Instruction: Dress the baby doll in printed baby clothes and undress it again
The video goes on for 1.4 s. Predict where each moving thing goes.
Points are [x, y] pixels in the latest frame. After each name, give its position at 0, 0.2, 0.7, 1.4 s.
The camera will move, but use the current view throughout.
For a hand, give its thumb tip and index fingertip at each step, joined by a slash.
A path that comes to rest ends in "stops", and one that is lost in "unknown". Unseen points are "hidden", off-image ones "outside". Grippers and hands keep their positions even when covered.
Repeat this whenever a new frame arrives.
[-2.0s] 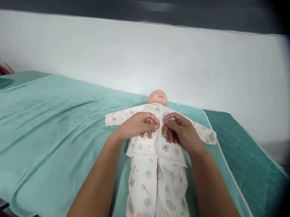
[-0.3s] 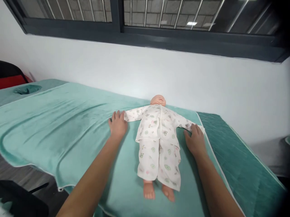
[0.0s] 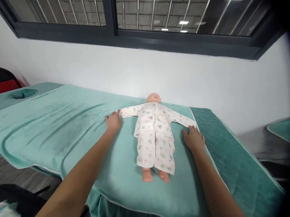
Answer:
left hand: [117, 116]/[119, 110] [115, 115]/[116, 109] [122, 130]/[122, 123] [138, 167]/[140, 168]
right hand: [185, 130]/[190, 126] [186, 129]/[190, 125] [185, 142]/[186, 135] [156, 165]/[153, 164]

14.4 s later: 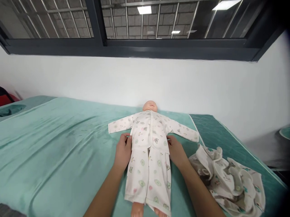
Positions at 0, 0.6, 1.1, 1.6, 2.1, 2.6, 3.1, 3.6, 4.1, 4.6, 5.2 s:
left hand: [131, 136]/[132, 137] [148, 110]/[150, 109] [149, 112]/[153, 111] [148, 113]/[154, 111] [150, 116]/[154, 116] [151, 117]/[153, 116] [151, 118]/[153, 117] [151, 119]/[155, 119] [150, 117]/[153, 116] [151, 116]/[152, 117] [152, 119]/[155, 119]
right hand: [165, 140]/[164, 139] [156, 113]/[155, 111] [155, 115]/[153, 113] [154, 115]/[151, 113] [157, 123]/[154, 119] [156, 124]/[153, 119] [154, 126]/[151, 119] [154, 126]/[154, 119] stops

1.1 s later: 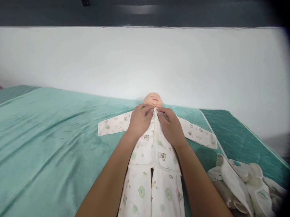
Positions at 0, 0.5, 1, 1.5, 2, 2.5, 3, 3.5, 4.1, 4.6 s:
left hand: [152, 110]/[157, 108] [150, 111]/[158, 107] [154, 117]/[159, 116] [155, 118]/[157, 116] [155, 120]/[157, 117] [155, 121]/[160, 121] [154, 118]/[157, 117] [154, 116]/[157, 118] [156, 121]/[161, 121] [153, 120]/[156, 125]
right hand: [161, 114]/[157, 111] [159, 114]/[154, 110] [164, 128]/[159, 120] [163, 129]/[157, 121] [159, 132]/[155, 120] [159, 131]/[160, 121] [159, 131]/[160, 121] [159, 132]/[157, 121] [159, 132]/[161, 120] [168, 129]/[165, 132]

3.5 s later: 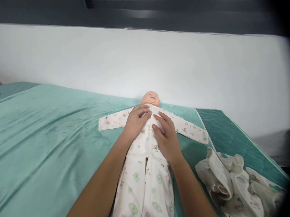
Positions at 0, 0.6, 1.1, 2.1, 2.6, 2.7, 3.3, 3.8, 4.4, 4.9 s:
left hand: [151, 112]/[153, 114] [153, 116]/[157, 116] [149, 116]/[152, 119] [152, 130]/[150, 133] [152, 130]/[151, 133] [152, 129]/[152, 132] [153, 129]/[151, 130] [136, 114]/[134, 118] [124, 114]/[126, 110] [120, 118]/[127, 110]
right hand: [155, 126]/[154, 116] [155, 126]/[157, 116] [163, 123]/[160, 127] [154, 131]/[154, 131] [155, 131]/[154, 132] [156, 130]/[155, 132] [155, 129]/[155, 130] [167, 122]/[169, 119] [172, 124]/[171, 115] [176, 118]/[172, 117]

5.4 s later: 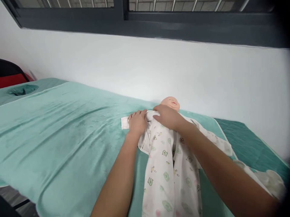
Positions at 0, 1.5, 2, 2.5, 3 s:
baby doll in printed romper: [172, 157] [176, 158] [171, 153] [169, 151] [164, 151]
left hand: [144, 115]/[146, 110] [144, 117]/[144, 112] [150, 115]/[151, 109] [190, 126]/[190, 125] [190, 122]/[191, 120]
right hand: [155, 116]/[153, 112] [160, 110]/[157, 107] [201, 126]/[196, 120] [200, 127]/[195, 125] [206, 126]/[200, 125]

